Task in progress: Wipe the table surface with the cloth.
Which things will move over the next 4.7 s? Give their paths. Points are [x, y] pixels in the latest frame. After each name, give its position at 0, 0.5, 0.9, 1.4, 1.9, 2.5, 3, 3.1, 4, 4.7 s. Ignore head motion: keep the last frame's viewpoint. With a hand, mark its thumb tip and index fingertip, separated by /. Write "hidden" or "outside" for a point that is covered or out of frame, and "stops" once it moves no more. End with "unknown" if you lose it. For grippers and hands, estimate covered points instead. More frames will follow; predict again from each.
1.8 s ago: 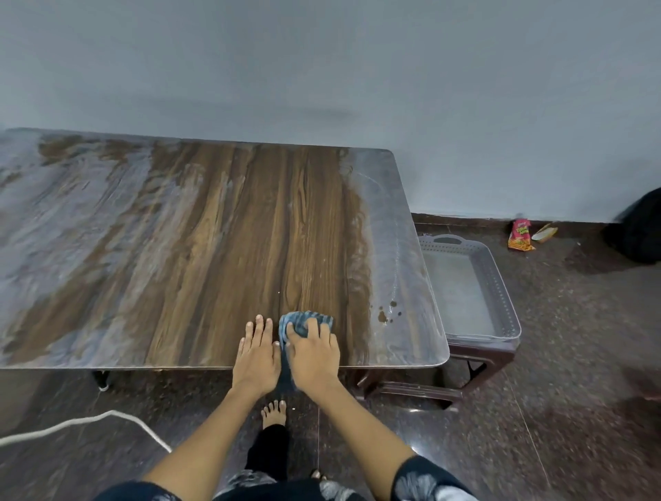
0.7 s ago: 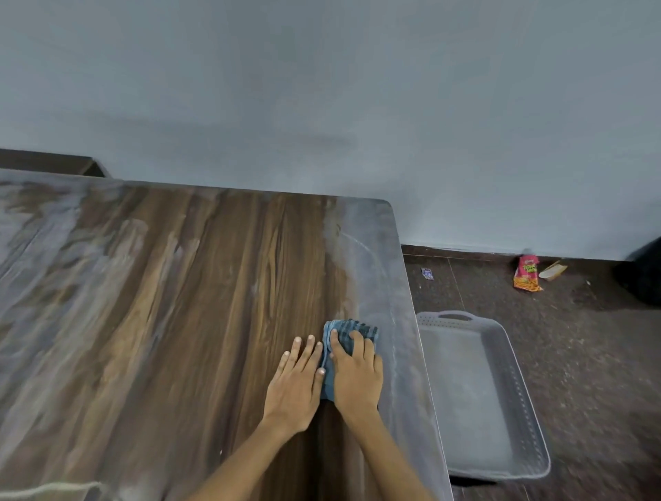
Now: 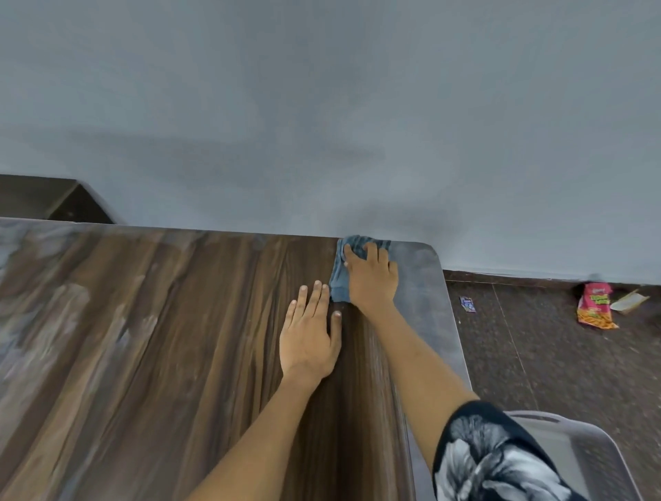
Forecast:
blue checked cloth: [357, 263] [363, 277] [400, 266] [418, 280] [413, 309] [365, 366] [392, 426] [360, 422] outside outside
left hand: [335, 306]/[321, 278] [330, 305]/[319, 278] [327, 306]/[317, 279] [326, 306]/[316, 278] [323, 315]/[323, 294] [324, 361]/[320, 324] [321, 412]/[314, 369] [322, 424]/[312, 377] outside outside
right hand: [350, 262]/[351, 240] [352, 280]/[361, 248] [392, 267]/[400, 238] [408, 279]/[418, 251] [404, 307]/[411, 274] [353, 369]/[349, 323] [370, 421]/[386, 370] [340, 424]/[340, 369] outside/[431, 486] outside

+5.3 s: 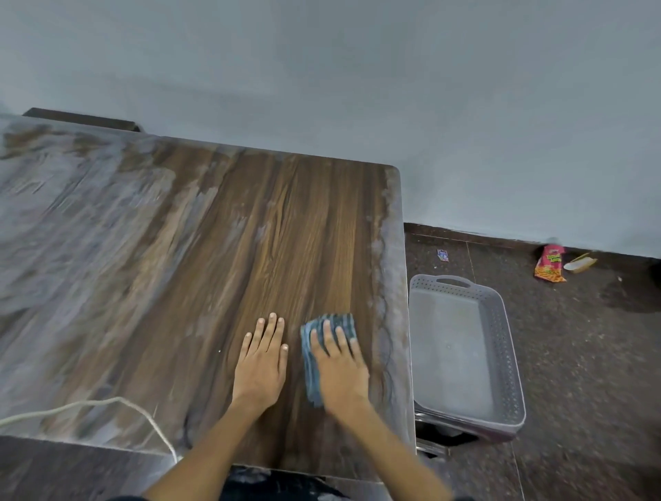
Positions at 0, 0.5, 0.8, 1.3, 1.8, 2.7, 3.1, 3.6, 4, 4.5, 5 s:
blue checked cloth: [329, 351] [328, 413] [294, 427] [362, 452] [392, 394] [381, 188] [383, 170] [378, 194] [378, 219] [386, 239] [391, 282]
left hand: [285, 342]/[276, 316] [278, 367]/[271, 335] [257, 390]/[260, 357] [298, 412]/[292, 375] [336, 366]/[330, 333] [356, 203]/[344, 188] [356, 204]/[344, 191] [349, 205]/[343, 191] [345, 215]/[342, 202] [340, 238]/[338, 222] [326, 282]/[324, 262]
right hand: [319, 360]/[315, 320] [297, 485]/[308, 402] outside/[272, 430] [346, 470]/[354, 416] [380, 405]/[385, 361] [371, 193]/[375, 172] [372, 173]/[381, 155] [371, 200]/[375, 179] [373, 224]/[374, 201] [378, 250]/[384, 220] [381, 293]/[395, 261]

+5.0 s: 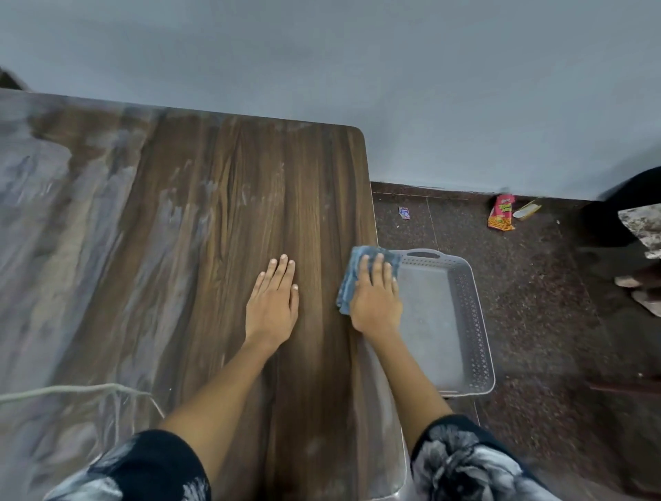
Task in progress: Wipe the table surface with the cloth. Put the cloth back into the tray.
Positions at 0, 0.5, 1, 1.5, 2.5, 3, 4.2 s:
blue checked cloth: [367, 276] [378, 336] [388, 416] [380, 451] [253, 450] [59, 410] outside
left hand: [293, 284]/[288, 260] [281, 324]/[277, 296] [275, 349]/[271, 319] [273, 411]/[265, 377] [184, 490]/[200, 417] [10, 411]/[22, 368] outside
right hand: [357, 289]/[370, 251] [368, 351]/[391, 308] [377, 431]/[405, 383] [363, 464]/[384, 414] outside/[214, 457] [13, 415]/[40, 366] outside

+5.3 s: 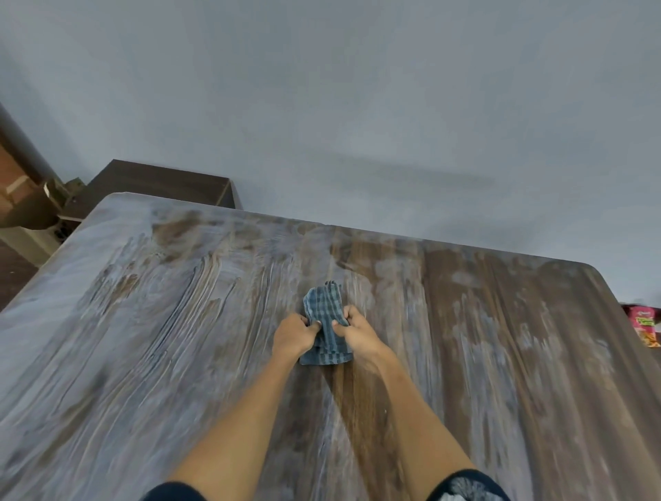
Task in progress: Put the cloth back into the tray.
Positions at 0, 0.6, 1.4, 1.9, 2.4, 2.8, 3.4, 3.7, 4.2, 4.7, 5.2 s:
blue checked cloth: [325, 324] [374, 170] outside outside hidden hidden outside outside outside outside outside
left hand: [318, 321]/[309, 336] [363, 171]/[362, 172] outside outside outside unknown
right hand: [331, 324]/[340, 324] [383, 168]/[389, 151] outside outside unknown

